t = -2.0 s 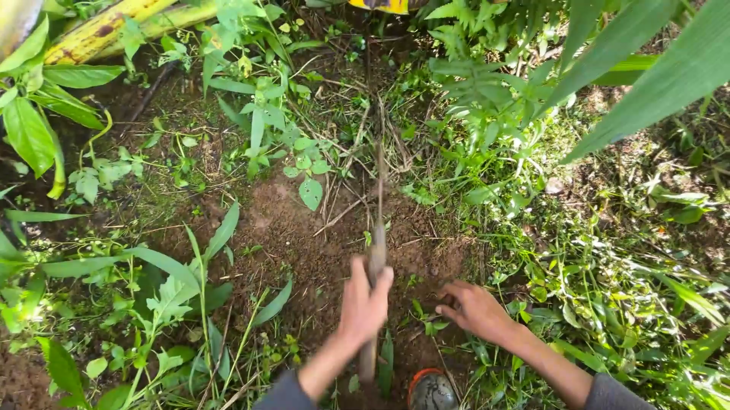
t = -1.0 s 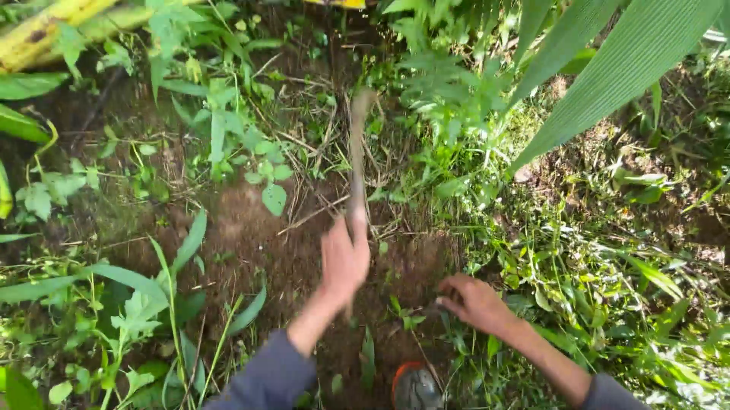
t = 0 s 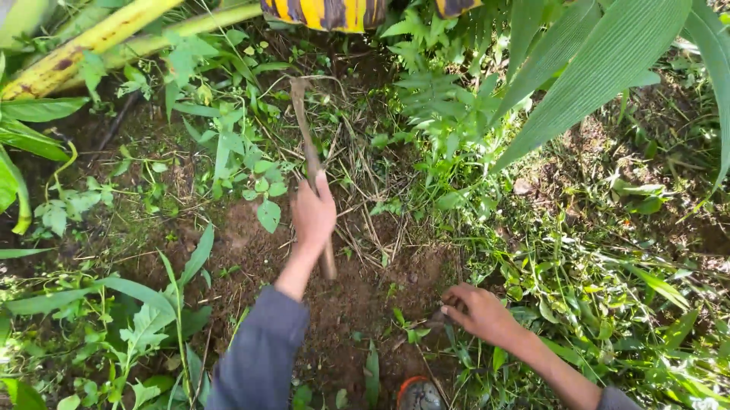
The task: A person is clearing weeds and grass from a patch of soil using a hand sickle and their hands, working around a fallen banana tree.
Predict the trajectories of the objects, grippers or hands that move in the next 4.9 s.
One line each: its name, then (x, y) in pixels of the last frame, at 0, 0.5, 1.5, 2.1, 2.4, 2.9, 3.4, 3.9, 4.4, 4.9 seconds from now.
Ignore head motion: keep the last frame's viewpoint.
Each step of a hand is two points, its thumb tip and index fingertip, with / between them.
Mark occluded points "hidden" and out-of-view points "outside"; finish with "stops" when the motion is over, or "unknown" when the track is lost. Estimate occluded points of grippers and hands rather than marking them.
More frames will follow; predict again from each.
hand sickle with wooden handle: (311, 162) (356, 263) (247, 197) (290, 194) (358, 269) (332, 228) (315, 210) (315, 273) (289, 315) (270, 304)
bunch of dry stalks and weeds: (363, 194) (363, 194) (363, 194) (363, 194) (363, 194) (363, 194) (363, 194) (363, 194) (365, 197) (398, 211)
left hand: (322, 175)/(330, 191) (364, 286)/(370, 297) (261, 196)/(265, 202) (292, 188)/(315, 204) (371, 297)/(378, 306) (341, 237)/(354, 254) (323, 212)/(330, 214) (326, 299)/(331, 304) (296, 346)/(303, 355) (280, 335)/(287, 345)
right hand: (444, 309)/(444, 299) (443, 312)/(446, 302) (448, 320)/(446, 313) (444, 329)/(445, 320) (428, 326)/(431, 318) (433, 334)/(433, 324) (434, 316)/(432, 287) (425, 205)/(377, 181) (389, 171)/(370, 157) (417, 189)/(415, 186)

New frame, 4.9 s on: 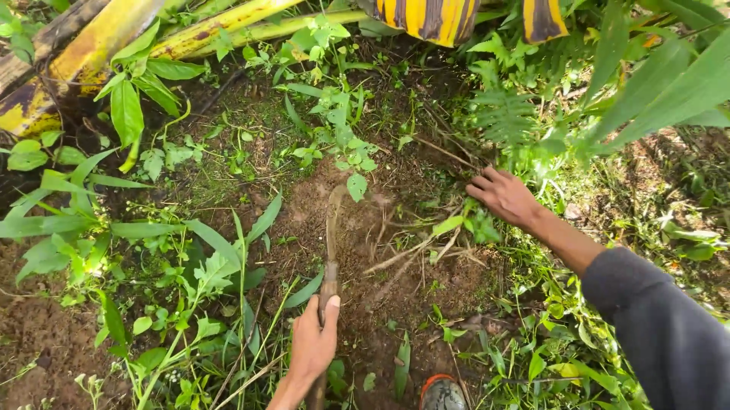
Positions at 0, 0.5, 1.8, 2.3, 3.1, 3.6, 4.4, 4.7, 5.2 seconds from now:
hand sickle with wooden handle: (331, 273) (423, 196) (422, 210) (499, 166) (502, 195) (480, 234) (466, 227) (466, 229) (448, 270)
bunch of dry stalks and weeds: (459, 211) (500, 288) (492, 206) (538, 217) (653, 213) (576, 172) (566, 188) (542, 169) (601, 173)
left hand: (336, 304)/(340, 315) (434, 211)/(413, 203) (426, 240)/(409, 253) (503, 178)/(485, 185) (504, 208)/(485, 217) (479, 250)/(459, 241) (461, 236)/(458, 252) (459, 238)/(461, 260) (427, 278)/(426, 264)
right hand: (478, 195)/(475, 192) (513, 297)/(495, 297) (475, 242)/(501, 213) (507, 259)/(520, 255) (594, 242)/(593, 263) (531, 208)/(553, 208) (524, 209)/(544, 197) (502, 206)/(523, 191) (552, 200)/(588, 190)

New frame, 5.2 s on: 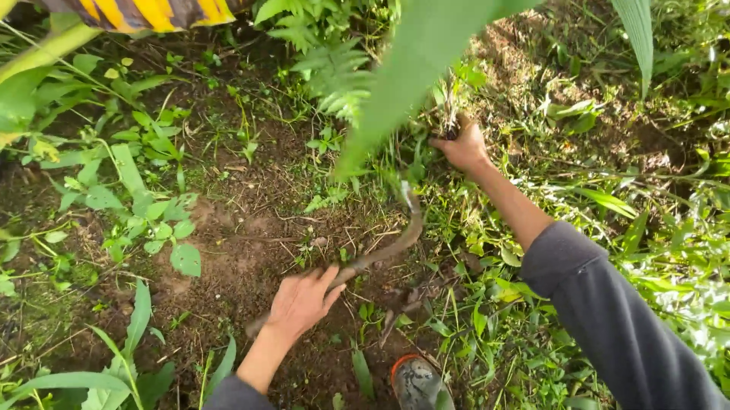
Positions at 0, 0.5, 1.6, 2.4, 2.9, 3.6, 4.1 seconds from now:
hand sickle with wooden handle: (359, 265) (369, 242) (399, 409) outside outside outside outside
bunch of dry stalks and weeds: (448, 112) (429, 136) outside outside stops
left hand: (339, 287)/(335, 270) (369, 259)/(359, 265) outside/(385, 408) outside outside outside outside
right hand: (428, 145)/(459, 116) (416, 167)/(431, 135) outside (188, 377)/(148, 384) (140, 380)/(117, 377) outside outside

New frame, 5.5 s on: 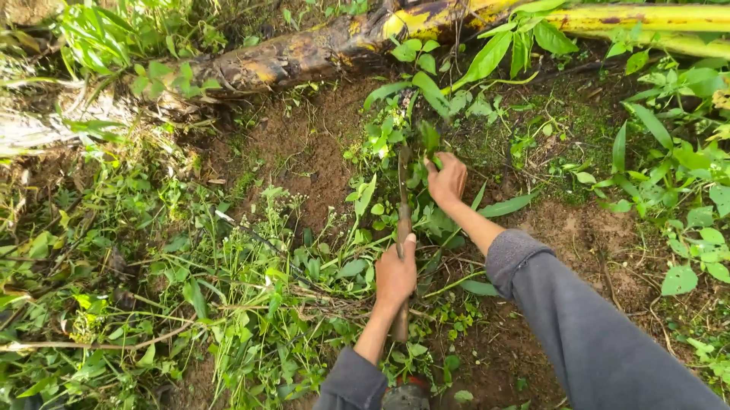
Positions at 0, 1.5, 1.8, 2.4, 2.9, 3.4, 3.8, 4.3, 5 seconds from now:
hand sickle with wooden handle: (404, 219) (350, 390) (379, 221) (420, 270) (422, 265) (446, 218) (437, 218) (449, 236) (448, 229)
long-bladed green grass shoot: (430, 139) (449, 120) (451, 124) (472, 110) (507, 378) (491, 366) stops
tall weed with serrated leaves: (433, 225) (448, 345) (456, 351) stops
left hand: (413, 240)/(416, 260) outside (386, 245)/(378, 246) (443, 285)/(433, 293) (426, 308)/(415, 298) (447, 237)/(434, 250) (442, 240)/(431, 251) (454, 266)/(440, 276) (452, 254)/(439, 263)
right hand: (428, 164)/(433, 158) (439, 140)/(442, 139) (440, 146)/(445, 146) (460, 140)/(466, 139) (469, 357)/(465, 327) (485, 211)/(489, 201) (483, 193)/(482, 177) (496, 192)/(482, 177) (499, 199)/(483, 182)

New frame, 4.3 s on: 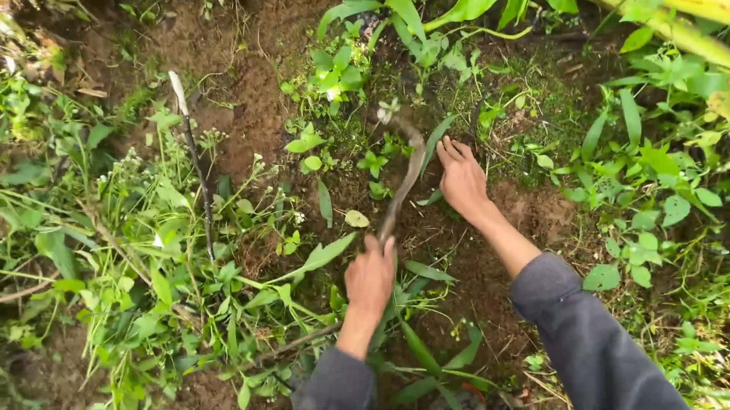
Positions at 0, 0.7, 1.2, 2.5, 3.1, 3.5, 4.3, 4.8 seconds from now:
hand sickle with wooden handle: (395, 207) (395, 200) (385, 211) (405, 194) (384, 246) (347, 237) (367, 189) (357, 171)
left hand: (395, 242)/(378, 250) (395, 229)/(379, 236) (385, 248)/(375, 263) (400, 219)/(413, 247) (385, 294)/(388, 312) (357, 280)/(359, 296) (375, 223)/(370, 240) (364, 206)/(364, 225)
right hand: (452, 165)/(440, 144) (453, 172)/(439, 150) (462, 168)/(443, 148) (456, 172)/(440, 146) (386, 146)/(393, 122) (383, 186)/(368, 159) (398, 223)/(396, 222) (399, 224)/(400, 221)

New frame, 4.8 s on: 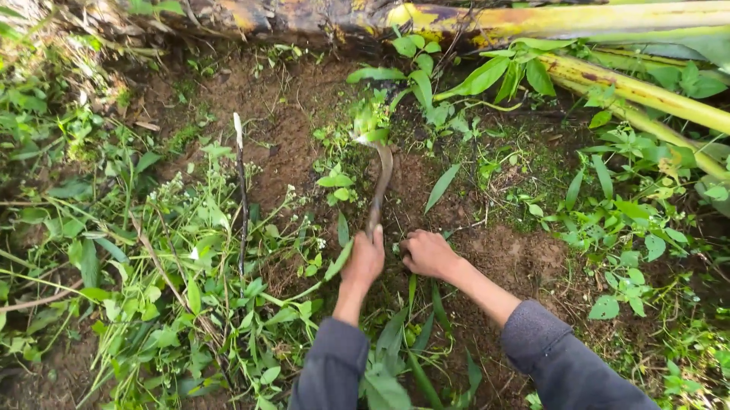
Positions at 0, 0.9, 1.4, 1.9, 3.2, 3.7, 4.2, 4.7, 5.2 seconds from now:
hand sickle with wooden handle: (376, 207) (355, 191) (357, 221) (360, 238) (373, 325) (360, 343) (371, 326) (390, 264) (380, 246)
small green leafy sprig: (336, 184) (336, 184) (331, 196) (337, 187) hidden (337, 226) (348, 205) (359, 181) (359, 181)
left hand: (381, 238)/(379, 257) (366, 217)/(372, 236) (373, 238)/(372, 249) (372, 270)/(374, 297) (395, 364)/(409, 403) (394, 389)/outside (375, 366)/(369, 382) (396, 293)/(385, 308) (392, 271)/(383, 288)
right hand: (409, 259)/(408, 257) (409, 261)/(412, 260) (410, 259)/(410, 259) (411, 258)/(411, 257) (414, 235)/(401, 238) (351, 222)/(342, 208) (387, 222)/(382, 218) (405, 252)/(406, 234) (416, 239)/(411, 239)

